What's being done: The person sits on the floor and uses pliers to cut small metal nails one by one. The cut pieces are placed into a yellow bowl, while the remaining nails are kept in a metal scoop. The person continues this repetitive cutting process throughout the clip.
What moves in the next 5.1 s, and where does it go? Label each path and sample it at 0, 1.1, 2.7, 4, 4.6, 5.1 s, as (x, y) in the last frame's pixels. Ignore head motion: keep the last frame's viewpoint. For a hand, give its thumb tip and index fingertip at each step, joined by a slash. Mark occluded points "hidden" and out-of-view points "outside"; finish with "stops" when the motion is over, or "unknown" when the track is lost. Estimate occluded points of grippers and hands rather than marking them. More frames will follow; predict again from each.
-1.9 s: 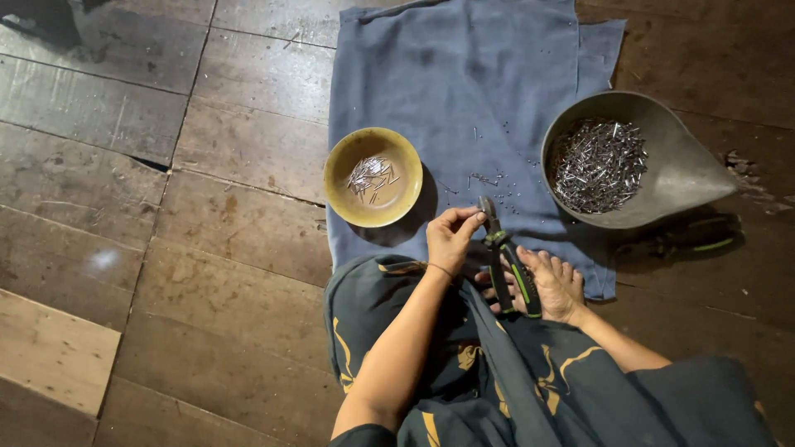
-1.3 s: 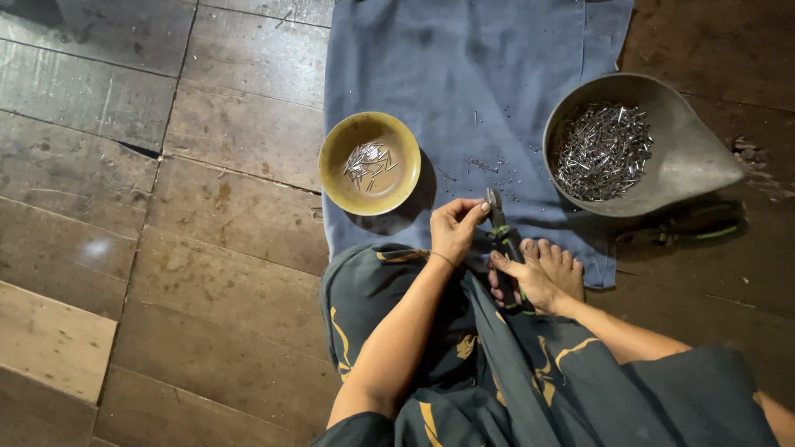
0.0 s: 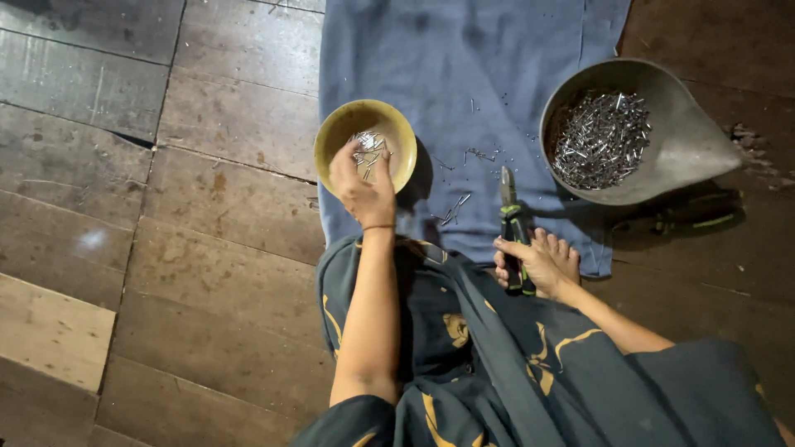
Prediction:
black and green cutting pliers: (514, 230) (519, 221) (502, 230) stops
small metal nail: hidden (465, 181) (485, 186) (482, 182) (481, 186) (476, 180)
left hand: (389, 154)/(368, 148) (463, 181)/(464, 173) (483, 186)/(481, 182) (478, 182)/(479, 180) (482, 184)/(482, 179) (475, 181)/(476, 178)
right hand: (492, 239)/(497, 265) (520, 221)/(509, 232) (518, 248)/(533, 234) (517, 245)/(536, 226) (507, 246)/(522, 231) (508, 241)/(512, 227)

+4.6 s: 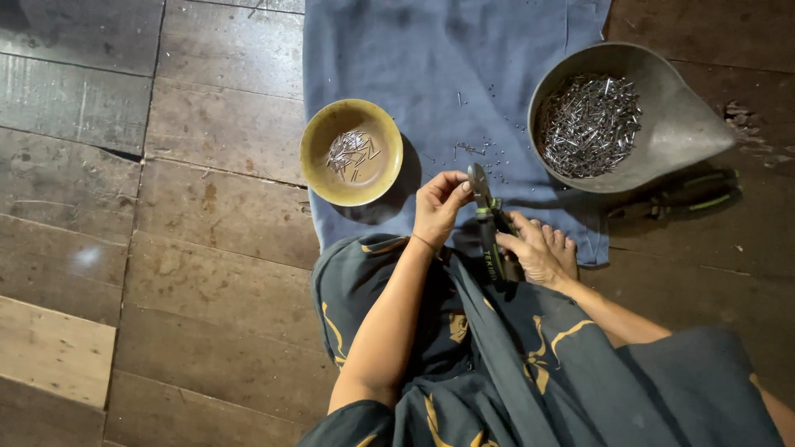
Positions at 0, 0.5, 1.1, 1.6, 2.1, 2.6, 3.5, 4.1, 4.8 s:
black and green cutting pliers: (491, 221) (492, 222) (496, 224) (492, 225) (487, 224) (516, 214) (508, 217) (498, 225) (502, 223)
left hand: (471, 182)/(471, 177) (464, 179)/(464, 176) (468, 180)/(467, 179) (473, 185)/(469, 183) (461, 178)/(461, 178) (418, 178)/(421, 174) (456, 181)/(454, 176) (468, 191)/(468, 186) (475, 188)/(468, 177)
right hand: (501, 243)/(516, 226) (501, 237)/(505, 223) (500, 222)/(496, 234) (501, 228)/(508, 234) (474, 237)/(482, 252) (493, 226)/(499, 249) (512, 228)/(513, 210) (507, 240)/(511, 218) (513, 208)/(492, 250)

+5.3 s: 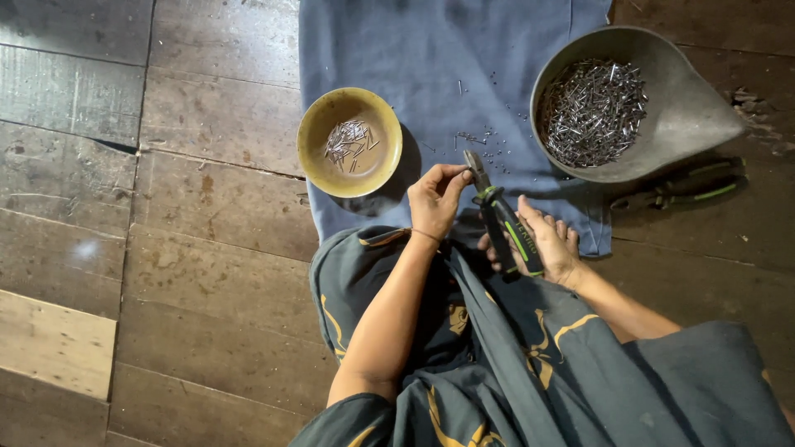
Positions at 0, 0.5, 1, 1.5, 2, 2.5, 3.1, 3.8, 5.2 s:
black and green cutting pliers: (498, 212) (494, 216) (494, 221) (514, 210) (518, 206) (515, 203) (504, 214) (504, 215) (495, 215)
small metal nail: hidden hidden hidden hidden hidden (456, 171) (463, 175) (461, 172) (476, 175)
left hand: (470, 172)/(466, 169) (473, 176)/(472, 172) (472, 178)/(473, 178) (389, 146)/(372, 142) (418, 181)/(419, 178) (457, 177)/(455, 167) (466, 178)/(455, 151) (461, 174)/(449, 148) (474, 178)/(472, 173)
right hand: (514, 199)/(492, 234) (516, 204)/(477, 226) (498, 217)/(482, 234) (498, 220)/(497, 236) (501, 211)/(502, 228) (520, 206)/(506, 226) (507, 225)/(513, 208) (505, 225)/(511, 213) (508, 206)/(489, 240)

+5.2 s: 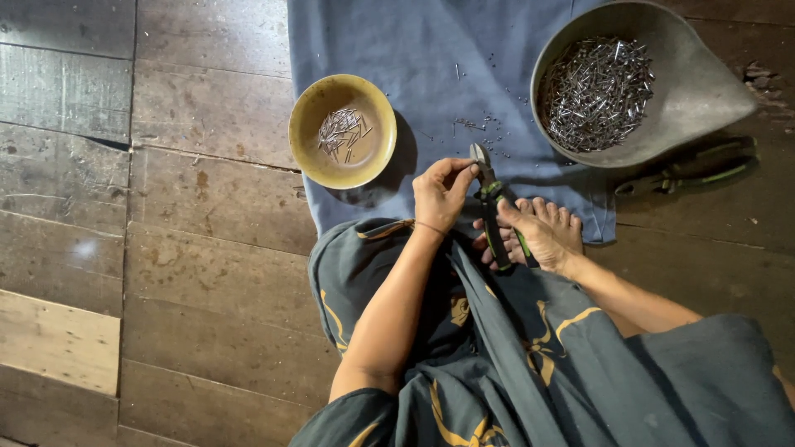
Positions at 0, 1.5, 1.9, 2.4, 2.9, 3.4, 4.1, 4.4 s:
black and green cutting pliers: (496, 205) (518, 197) (517, 196) (524, 190) (522, 193) (524, 191) (520, 192) (508, 199)
left hand: (474, 167)/(471, 162) (381, 135)/(364, 133) (449, 178)/(453, 172) (450, 163)/(446, 159) (447, 156)/(444, 149) (453, 168)/(453, 158) (463, 161)/(464, 144) (458, 155)/(456, 149)
right hand: (509, 196)/(490, 230) (502, 203)/(499, 226) (500, 212)/(506, 233) (506, 206)/(515, 231) (506, 211)/(512, 224) (508, 209)/(516, 222) (525, 190)/(511, 202) (504, 208)/(508, 200)

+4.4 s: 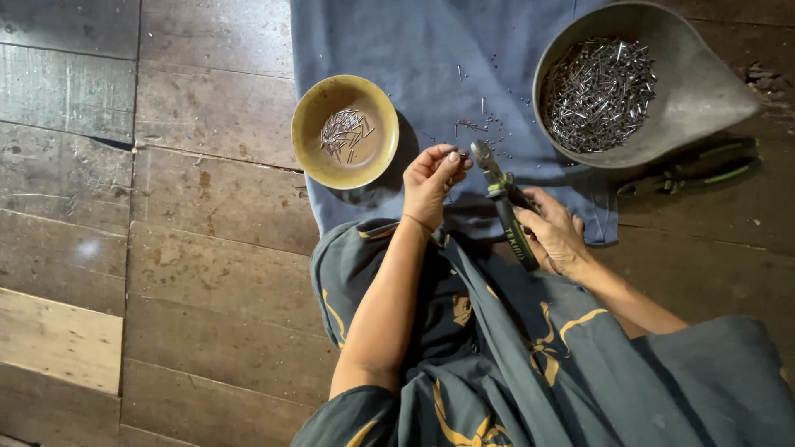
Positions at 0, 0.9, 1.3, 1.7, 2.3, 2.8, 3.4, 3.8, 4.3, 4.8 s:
small metal nail: (462, 154) (476, 159) (478, 163) (474, 164) hidden hidden hidden hidden hidden hidden
left hand: (457, 156)/(455, 149) (476, 163)/(471, 158) (479, 164)/(474, 162) (474, 164)/(472, 165) (398, 139)/(381, 136) (442, 187)/(443, 187) (452, 167)/(453, 160) (449, 154)/(447, 149) (459, 158)/(458, 156) (445, 152)/(445, 149)
right hand: (503, 209)/(507, 200) (528, 184)/(496, 221) (511, 191)/(481, 222) (492, 205)/(487, 230) (494, 212)/(509, 232) (497, 208)/(505, 236) (492, 207)/(504, 239) (504, 207)/(514, 210) (502, 207)/(508, 194) (515, 233)/(530, 201)

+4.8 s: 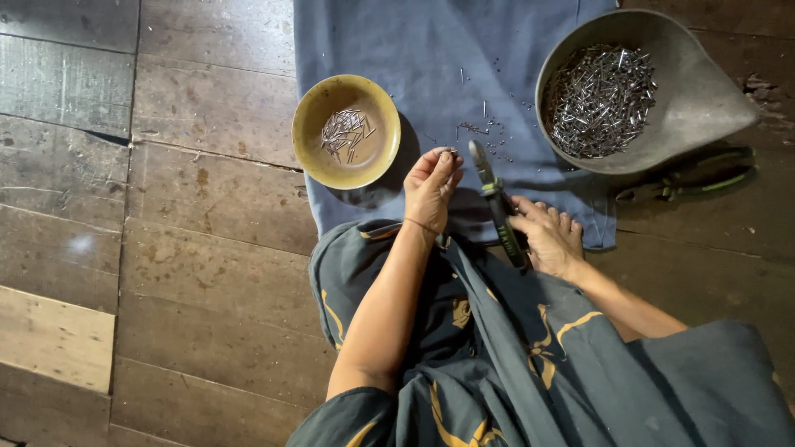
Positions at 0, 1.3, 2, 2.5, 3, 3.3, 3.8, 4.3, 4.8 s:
black and green cutting pliers: (497, 202) (502, 204) (496, 207) (500, 210) (500, 203) (522, 199) stops
small metal nail: (453, 153) (472, 158) (476, 163) (478, 164) hidden hidden hidden hidden hidden
left hand: (450, 154)/(450, 151) (470, 162)/(468, 156) (476, 166)/(471, 160) (477, 165)/(474, 165) (447, 159)/(450, 159) (396, 150)/(384, 141) (440, 191)/(444, 190) (442, 186)/(445, 179) (441, 187)/(443, 182)
right hand: (517, 237)/(532, 205) (509, 200)/(496, 220) (505, 201)/(496, 221) (504, 204)/(496, 220) (497, 203)/(491, 216) (506, 209)/(501, 218) (501, 215)/(504, 234) (505, 214)/(511, 235) (504, 210)/(514, 234)

